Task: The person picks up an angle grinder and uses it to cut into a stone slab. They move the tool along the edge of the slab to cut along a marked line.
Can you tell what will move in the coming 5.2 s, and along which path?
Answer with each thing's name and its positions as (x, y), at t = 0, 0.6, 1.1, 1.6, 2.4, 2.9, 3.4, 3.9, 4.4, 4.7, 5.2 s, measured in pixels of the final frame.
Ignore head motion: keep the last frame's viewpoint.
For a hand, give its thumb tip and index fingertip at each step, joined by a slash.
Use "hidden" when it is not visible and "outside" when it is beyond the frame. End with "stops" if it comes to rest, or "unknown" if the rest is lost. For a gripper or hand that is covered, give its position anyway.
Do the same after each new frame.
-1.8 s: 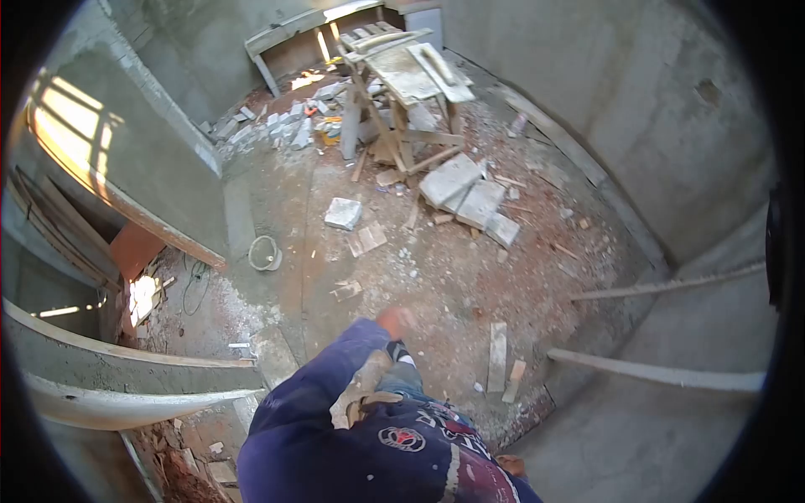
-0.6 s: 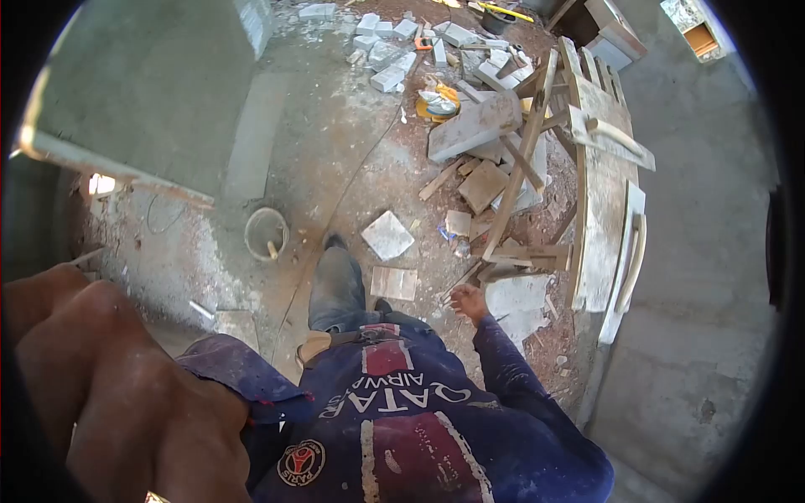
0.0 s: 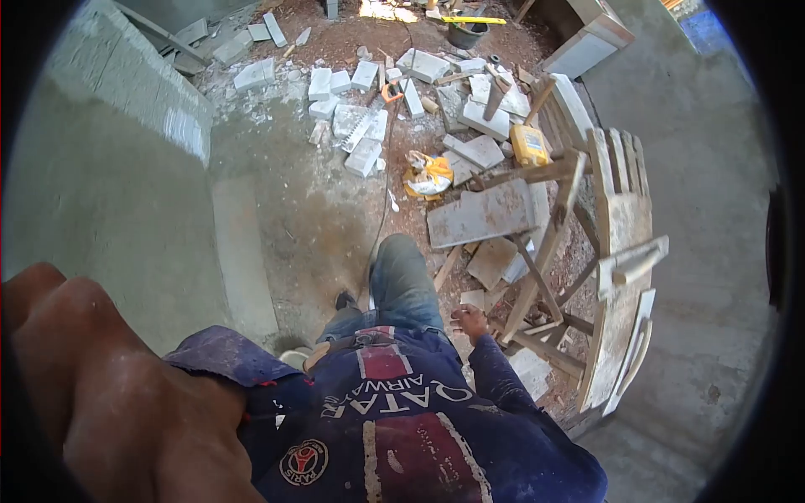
left hand: (41, 378)/(52, 387) (311, 69)/(312, 74) outside outside outside outside outside stops
right hand: (453, 311)/(452, 310) (472, 85)/(471, 88) (432, 1)/(436, 5) outside outside outside outside outside stops

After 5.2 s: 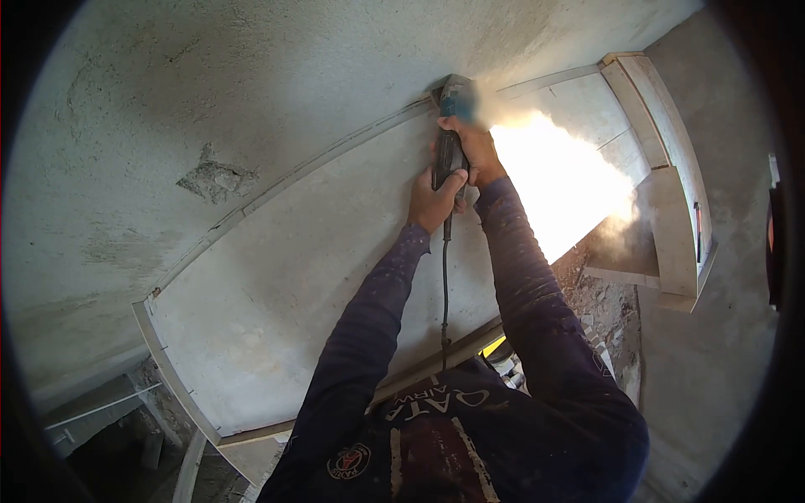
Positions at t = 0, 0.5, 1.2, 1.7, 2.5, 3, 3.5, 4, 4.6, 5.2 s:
teal and black angle grinder: (452, 130) (459, 126) (452, 133) (454, 133) (446, 132) (434, 133) (429, 137) (422, 139) (412, 146) (406, 148)
left hand: (461, 173)/(460, 172) (478, 177)/(440, 142) (472, 181)/(433, 149) (473, 180)/(437, 149) (467, 176)/(429, 146) (459, 178)/(420, 150) (454, 181)/(416, 154) (449, 184)/(411, 158) (443, 191)/(404, 164) (436, 196)/(398, 166)
right hand: (444, 119)/(444, 129) (452, 120)/(454, 128) (446, 127)/(444, 136) (445, 130)/(444, 135) (439, 126)/(438, 132) (427, 130)/(429, 131) (420, 134)/(422, 133) (415, 137)/(418, 142) (405, 144)/(409, 148) (399, 146)/(403, 148)

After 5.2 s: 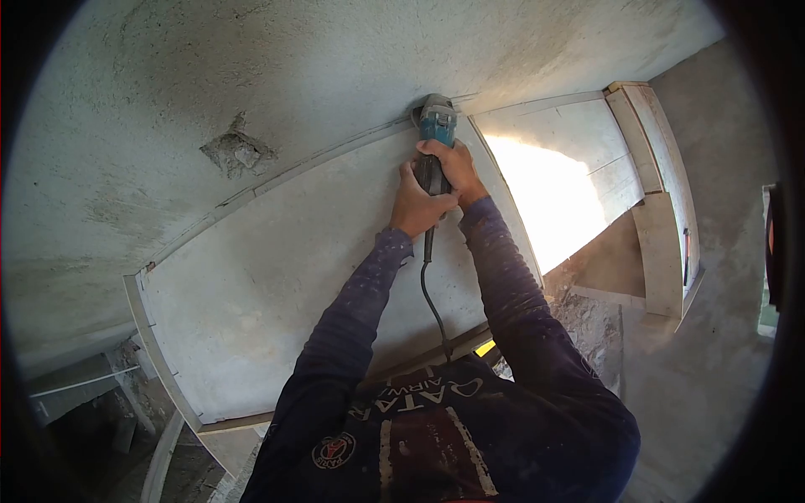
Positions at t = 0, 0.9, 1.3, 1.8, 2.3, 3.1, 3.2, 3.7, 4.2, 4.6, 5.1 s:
teal and black angle grinder: (434, 145) (417, 155) (409, 156) (395, 163) (387, 168) (376, 175) (375, 175) (366, 180) (360, 183) (354, 188) (352, 188)
left hand: (455, 197)/(417, 165) (440, 207)/(399, 175) (429, 208)/(388, 173) (417, 219)/(378, 184) (407, 224)/(367, 188) (398, 230)/(360, 195) (396, 229)/(357, 194) (389, 234)/(349, 199) (385, 235)/(346, 200) (383, 241)/(344, 206) (380, 240)/(340, 206)
right hand: (423, 144)/(425, 147) (405, 158)/(410, 157) (396, 159)/(401, 158) (382, 167)/(387, 165) (373, 172)/(378, 171) (360, 180)/(366, 178) (359, 180)/(365, 177) (350, 187)/(356, 184) (344, 187)/(349, 186) (340, 194)/(346, 192) (338, 195)/(344, 191)

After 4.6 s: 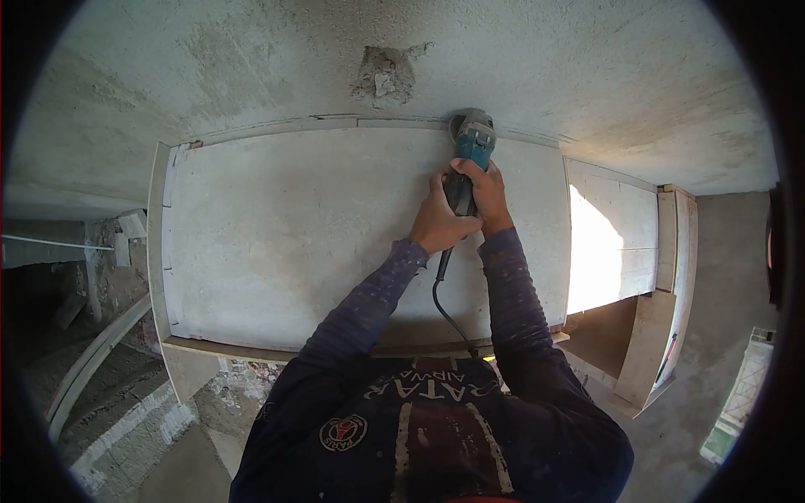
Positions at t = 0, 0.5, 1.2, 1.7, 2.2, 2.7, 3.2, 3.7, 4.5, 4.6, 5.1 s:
teal and black angle grinder: (469, 162) (466, 162) (448, 160) (443, 158) (429, 158) (422, 157) (413, 156) (446, 174) (390, 253) (372, 251) (439, 196)
left hand: (475, 221)/(443, 174) (472, 219)/(439, 172) (463, 219)/(427, 175) (458, 215)/(420, 175) (449, 216)/(408, 176) (440, 216)/(400, 175) (429, 215)/(393, 174) (456, 235)/(423, 187) (387, 316)/(373, 256) (365, 314)/(354, 251) (420, 258)/(416, 198)
right hand: (459, 160)/(459, 162) (455, 160)/(456, 160) (436, 159)/(438, 159) (430, 159)/(432, 159) (416, 160)/(420, 158) (409, 160)/(413, 157) (399, 159)/(403, 157) (432, 176)/(436, 172) (378, 252)/(385, 241) (357, 249)/(366, 237) (431, 190)/(429, 189)

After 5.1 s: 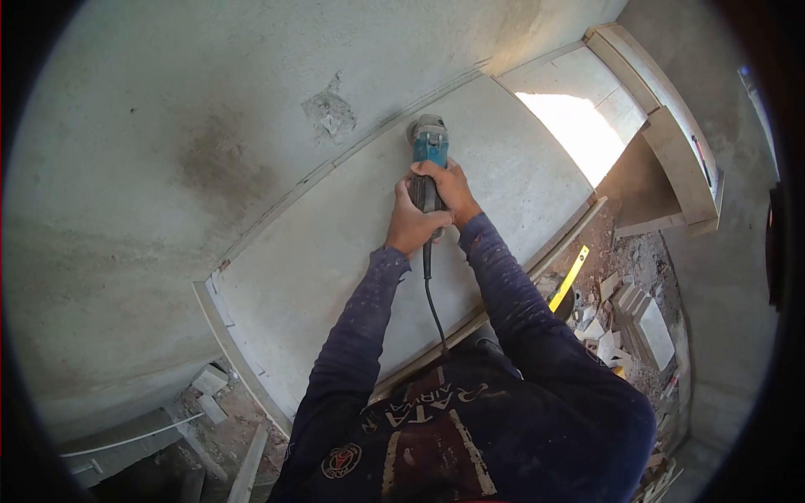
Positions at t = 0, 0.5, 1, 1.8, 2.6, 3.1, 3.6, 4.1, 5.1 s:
teal and black angle grinder: (428, 165) (447, 120) (440, 117) (423, 120) (406, 135) (393, 142) (381, 151) (374, 160) (371, 163)
left hand: (449, 214)/(415, 180) (467, 159)/(432, 137) (462, 155)/(427, 134) (446, 159)/(410, 140) (431, 174)/(395, 155) (421, 182)/(383, 163) (411, 192)/(376, 173) (405, 199)/(368, 179) (403, 205)/(367, 187)
right hand: (419, 164)/(418, 166) (439, 117)/(438, 121) (433, 116)/(431, 122) (414, 121)/(415, 125) (396, 136)/(399, 139) (383, 145)/(388, 146) (372, 155)/(376, 156) (364, 164)/(368, 163) (361, 168)/(365, 168)

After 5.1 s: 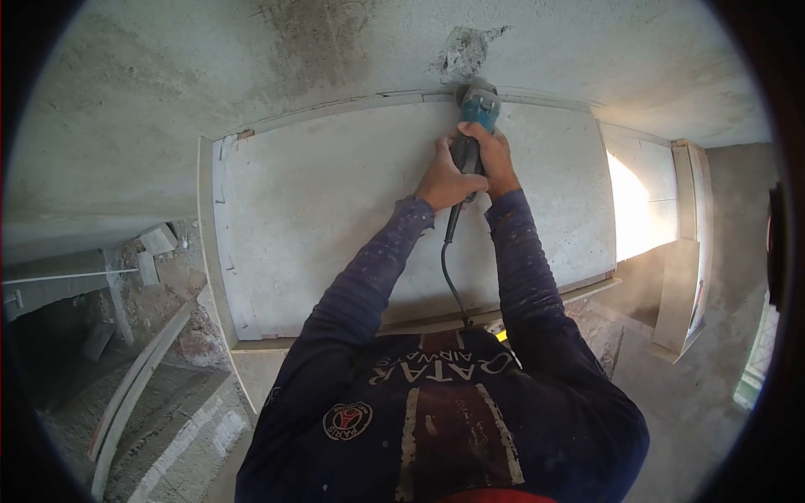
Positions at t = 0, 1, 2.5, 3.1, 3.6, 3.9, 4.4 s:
teal and black angle grinder: (474, 127) (425, 144) (416, 129) (405, 130) (400, 128) (388, 134) (382, 132)
left hand: (484, 185)/(451, 143) (431, 201)/(408, 154) (423, 186)/(398, 140) (416, 190)/(389, 144) (412, 188)/(385, 145) (403, 194)/(374, 149) (397, 192)/(367, 148)
right hand: (465, 125)/(463, 127) (412, 144)/(420, 139) (403, 130)/(410, 127) (391, 132)/(398, 128) (387, 130)/(392, 128) (377, 137)/(384, 132) (369, 136)/(375, 134)

